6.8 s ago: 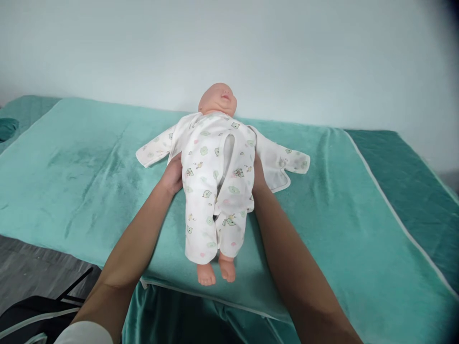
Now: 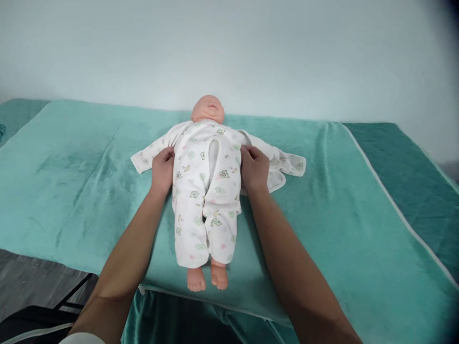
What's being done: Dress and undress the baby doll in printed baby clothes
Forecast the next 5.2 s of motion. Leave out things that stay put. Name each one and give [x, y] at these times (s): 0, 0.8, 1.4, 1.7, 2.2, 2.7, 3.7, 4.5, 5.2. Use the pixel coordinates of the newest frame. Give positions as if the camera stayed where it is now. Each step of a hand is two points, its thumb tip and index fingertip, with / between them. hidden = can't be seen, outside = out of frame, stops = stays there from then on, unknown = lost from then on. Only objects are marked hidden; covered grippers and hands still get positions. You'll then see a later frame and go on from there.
white printed baby pants: [207, 191] [206, 194] [202, 199] [199, 204] [197, 215] [201, 212] [206, 207] [205, 219] [208, 197]
left hand: [178, 152]/[182, 151] [196, 130]/[192, 132] [172, 226]/[175, 221] [179, 265]/[181, 260] [168, 284]/[169, 284] [174, 291]/[177, 292] [205, 267]/[212, 258] [172, 275]/[178, 276] [189, 167]/[191, 157]
right hand: [241, 146]/[236, 149] [214, 131]/[220, 134] [206, 235]/[201, 226] [205, 283]/[193, 268] [199, 288]/[189, 296] [195, 275]/[187, 278] [233, 272]/[233, 277] [241, 291]/[239, 295] [222, 184]/[218, 174]

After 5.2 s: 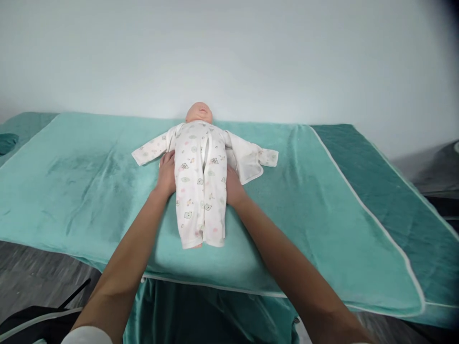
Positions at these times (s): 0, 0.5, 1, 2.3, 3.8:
baby doll: [201, 161] [199, 162] [197, 163] [195, 172] [195, 172]
white printed baby pants: [201, 188] [199, 190] [197, 191] [195, 219] [195, 219]
white printed baby shirt: [205, 139] [204, 140] [203, 141] [201, 150] [198, 161]
right hand: [212, 177]/[209, 169] [211, 179]/[207, 177] [210, 186]/[204, 183] [237, 176]/[238, 180] [203, 155]/[200, 142]

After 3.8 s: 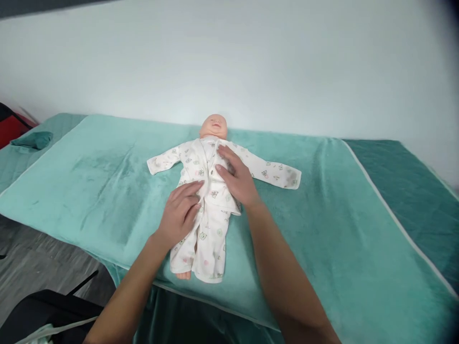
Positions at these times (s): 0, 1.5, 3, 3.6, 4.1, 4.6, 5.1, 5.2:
white printed baby shirt: [210, 171] [208, 172] [214, 162] stops
left hand: [198, 205]/[202, 206] [154, 168]/[152, 154] [149, 169]/[148, 158] [150, 169]/[150, 159] stops
right hand: [216, 165]/[215, 151] [217, 145]/[213, 141] [227, 296]/[221, 296] [212, 292]/[201, 287] [189, 274]/[181, 266] [187, 285]/[178, 290] [220, 252]/[224, 246] [229, 228]/[236, 219]

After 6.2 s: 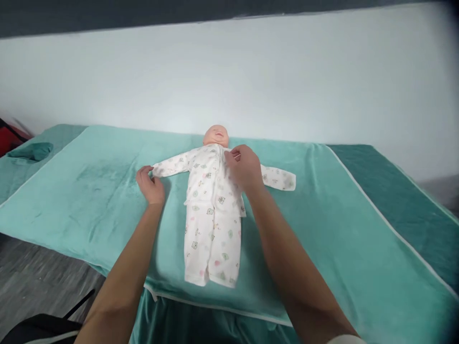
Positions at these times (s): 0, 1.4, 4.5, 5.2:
left hand: [154, 178]/[155, 169] [215, 143]/[215, 144] [210, 160]/[218, 159] [217, 158]/[218, 161]
right hand: [227, 153]/[229, 156] [217, 149]/[215, 150] [264, 210]/[238, 202] [217, 168]/[224, 166]

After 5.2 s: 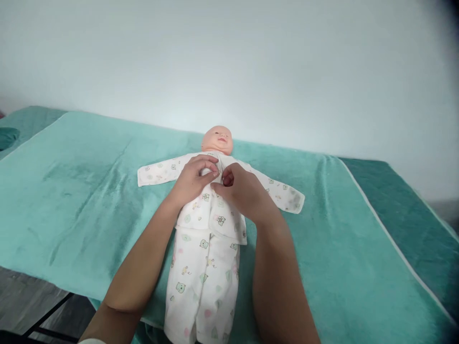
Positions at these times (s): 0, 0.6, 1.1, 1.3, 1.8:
right hand: [215, 184]/[225, 183] [227, 179]/[226, 176] [224, 176]/[222, 171] [224, 177]/[222, 171] [220, 184]/[221, 174]

